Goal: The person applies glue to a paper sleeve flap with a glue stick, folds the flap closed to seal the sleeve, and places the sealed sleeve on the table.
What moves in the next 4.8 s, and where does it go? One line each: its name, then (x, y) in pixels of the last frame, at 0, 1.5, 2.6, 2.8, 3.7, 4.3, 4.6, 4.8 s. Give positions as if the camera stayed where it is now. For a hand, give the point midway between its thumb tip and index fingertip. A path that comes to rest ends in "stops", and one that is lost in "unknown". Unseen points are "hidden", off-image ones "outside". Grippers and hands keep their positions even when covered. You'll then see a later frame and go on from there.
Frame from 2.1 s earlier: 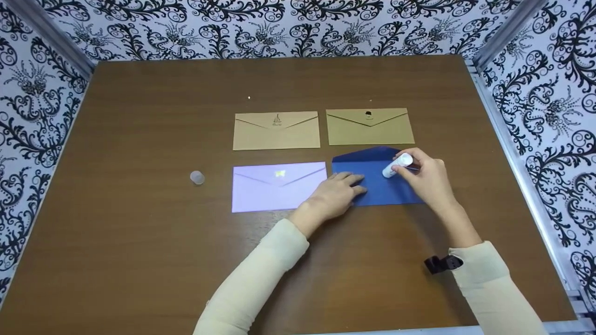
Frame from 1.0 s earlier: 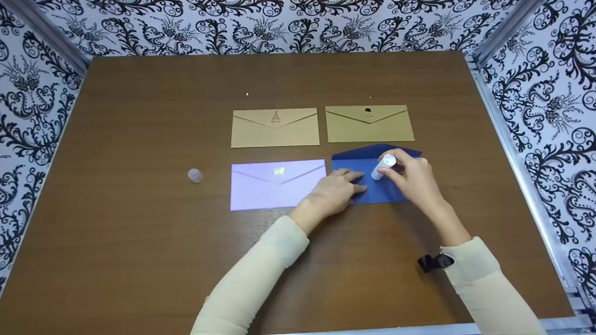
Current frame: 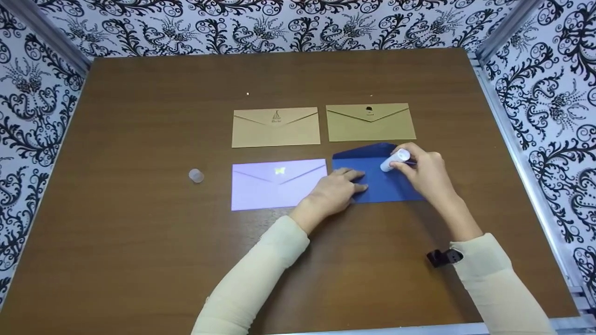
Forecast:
white glue stick: (395, 160) (385, 162) (388, 170) (385, 169) (394, 165) (388, 172) (383, 168) (384, 166)
right hand: (396, 161) (386, 162) (388, 171) (385, 170) (394, 166) (388, 173) (382, 169) (383, 166)

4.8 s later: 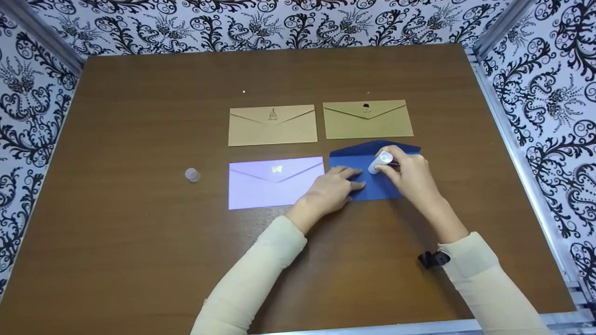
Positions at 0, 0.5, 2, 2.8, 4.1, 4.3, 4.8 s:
white glue stick: (381, 163) (393, 162) (396, 167) (381, 166) (432, 162) (434, 162) (439, 164)
right hand: (380, 163) (392, 164) (395, 168) (381, 166) (435, 161) (437, 161) (442, 163)

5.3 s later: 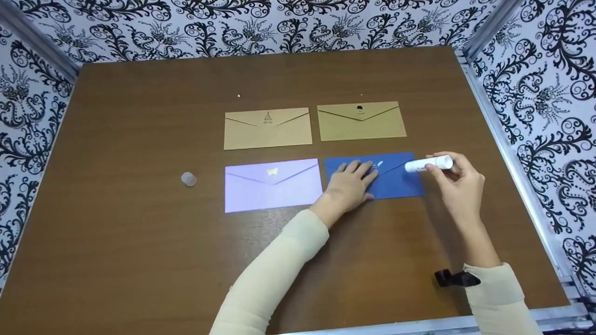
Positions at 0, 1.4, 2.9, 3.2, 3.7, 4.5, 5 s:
white glue stick: (428, 164) (420, 164) (414, 154) (409, 152) (387, 148) (348, 153) (316, 158)
left hand: (379, 186) (384, 195) (370, 183) (364, 182) (364, 180) (337, 157) (312, 153)
right hand: (433, 164) (425, 163) (418, 152) (412, 150) (391, 147) (354, 155) (329, 170)

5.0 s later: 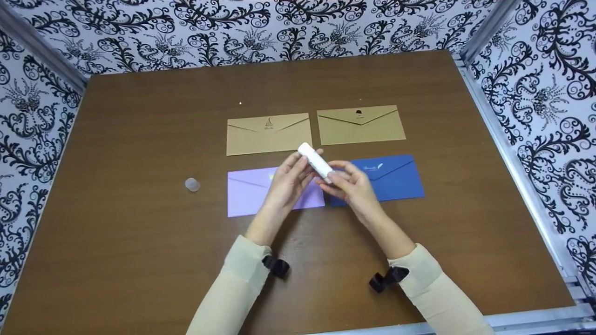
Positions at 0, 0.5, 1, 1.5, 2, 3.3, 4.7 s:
right hand: (329, 173) (321, 186) (321, 184) (324, 178) stops

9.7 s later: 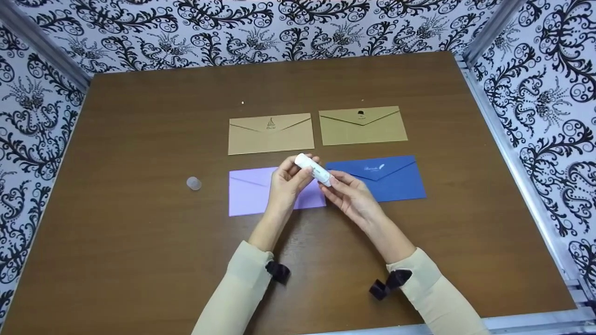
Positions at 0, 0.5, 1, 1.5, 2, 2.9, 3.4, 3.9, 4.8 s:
translucent glue stick cap: (194, 183) (194, 183) (194, 183) (194, 183) (194, 183) (196, 184) (197, 184) (216, 166) (295, 160)
left hand: (313, 165) (313, 166) (314, 167) (312, 166) (310, 165) (212, 173) (203, 182) (223, 165) (300, 160)
right hand: (330, 179) (331, 182) (332, 179) (332, 180) (336, 179) (342, 179) stops

